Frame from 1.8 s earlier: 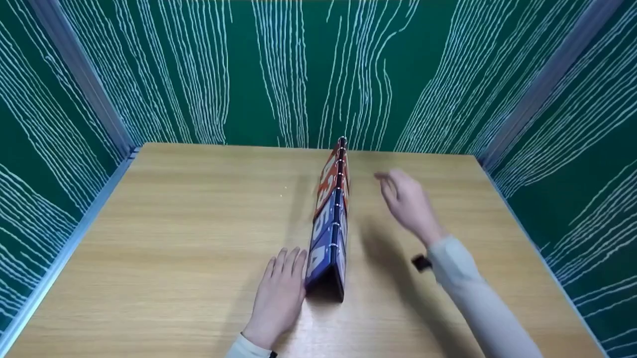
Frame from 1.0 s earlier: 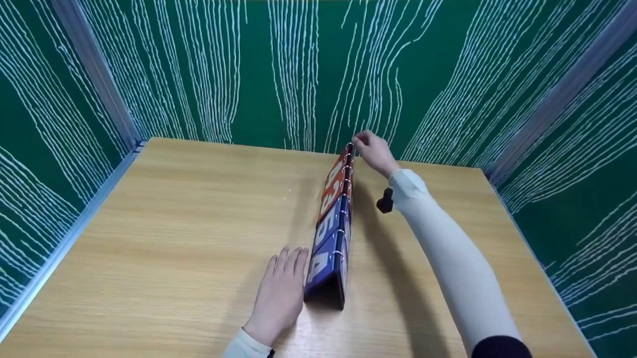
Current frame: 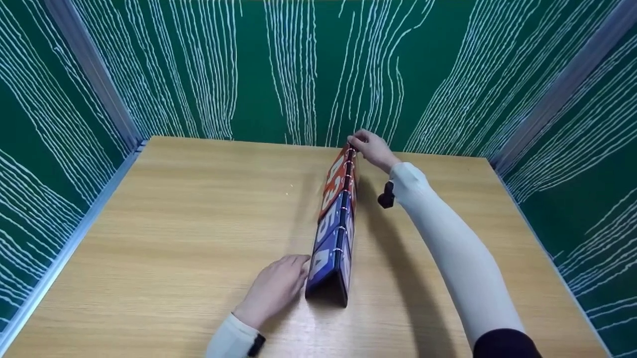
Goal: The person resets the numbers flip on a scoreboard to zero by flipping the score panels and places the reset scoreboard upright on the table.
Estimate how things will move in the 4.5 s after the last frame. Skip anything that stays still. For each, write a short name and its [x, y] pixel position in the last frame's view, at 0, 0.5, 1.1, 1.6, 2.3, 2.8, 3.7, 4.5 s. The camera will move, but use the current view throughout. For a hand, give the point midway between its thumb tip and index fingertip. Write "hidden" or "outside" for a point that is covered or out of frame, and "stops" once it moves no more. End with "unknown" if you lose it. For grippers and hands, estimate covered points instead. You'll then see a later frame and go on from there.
left hand: [320, 262] [329, 265] [329, 269] [324, 273] [324, 275] [321, 274] [330, 273] [323, 280]

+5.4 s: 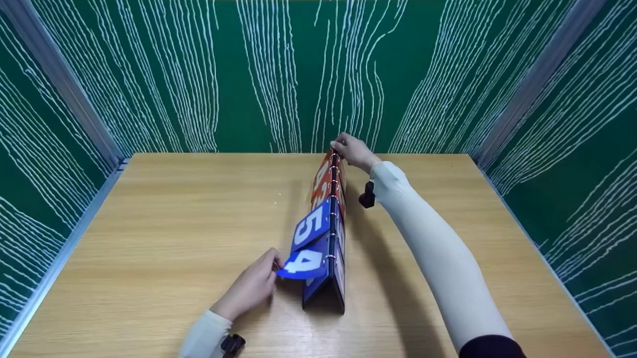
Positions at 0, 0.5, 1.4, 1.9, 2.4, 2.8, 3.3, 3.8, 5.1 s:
left hand: [291, 265] [287, 249] [271, 249] [272, 235] [300, 221] [335, 223] [359, 249] [361, 257] [358, 275]

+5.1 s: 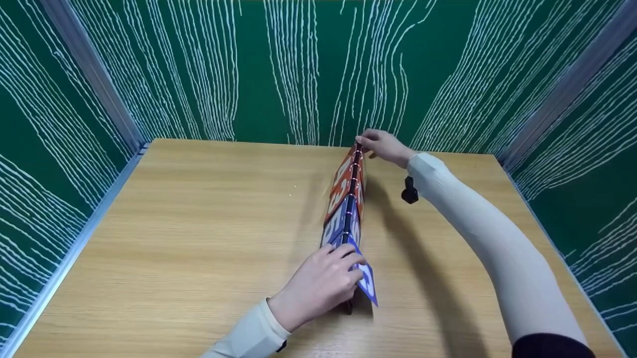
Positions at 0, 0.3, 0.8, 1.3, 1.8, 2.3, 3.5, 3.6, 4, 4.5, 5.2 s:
left hand: [372, 275] [373, 286] [373, 285] [382, 270] [343, 240] [331, 268] [335, 277] [334, 278] [334, 273] [325, 267] [313, 264]

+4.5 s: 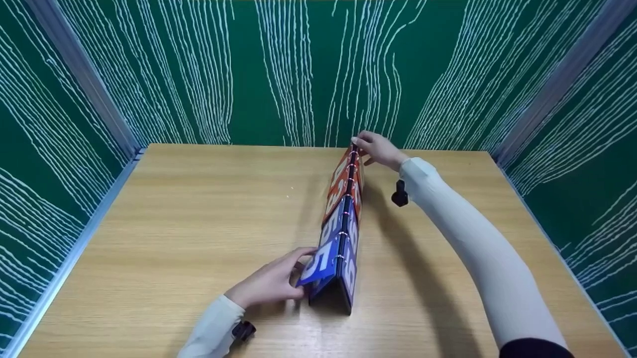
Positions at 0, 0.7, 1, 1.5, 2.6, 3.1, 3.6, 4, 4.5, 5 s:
left hand: [324, 267] [312, 264] [307, 267] [295, 249] [291, 225] [317, 217] [348, 226] [363, 240] [375, 251] [380, 258]

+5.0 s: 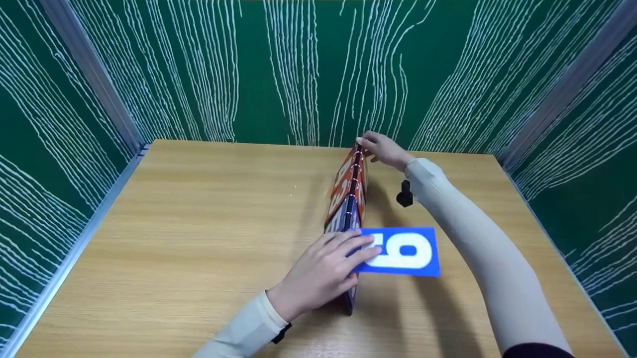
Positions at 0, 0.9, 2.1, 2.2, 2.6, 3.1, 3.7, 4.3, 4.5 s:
left hand: [384, 259] [369, 280] [375, 274] [377, 274] [379, 273] [360, 256] [328, 265] [331, 273] [332, 273]

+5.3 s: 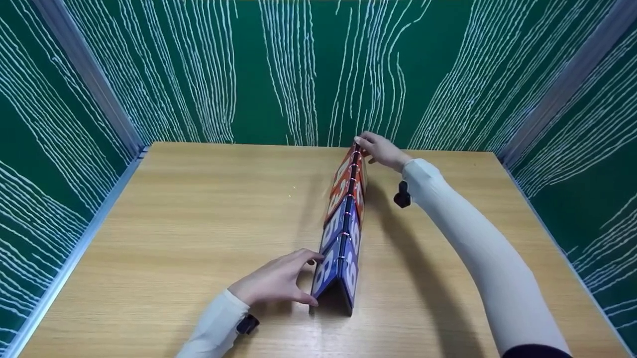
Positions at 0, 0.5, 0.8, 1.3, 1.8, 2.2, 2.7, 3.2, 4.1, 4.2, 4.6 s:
left hand: [334, 278] [329, 276] [323, 271] [319, 265] [313, 260] [307, 256] [289, 228] [291, 223] [350, 224] [360, 227] [376, 238]

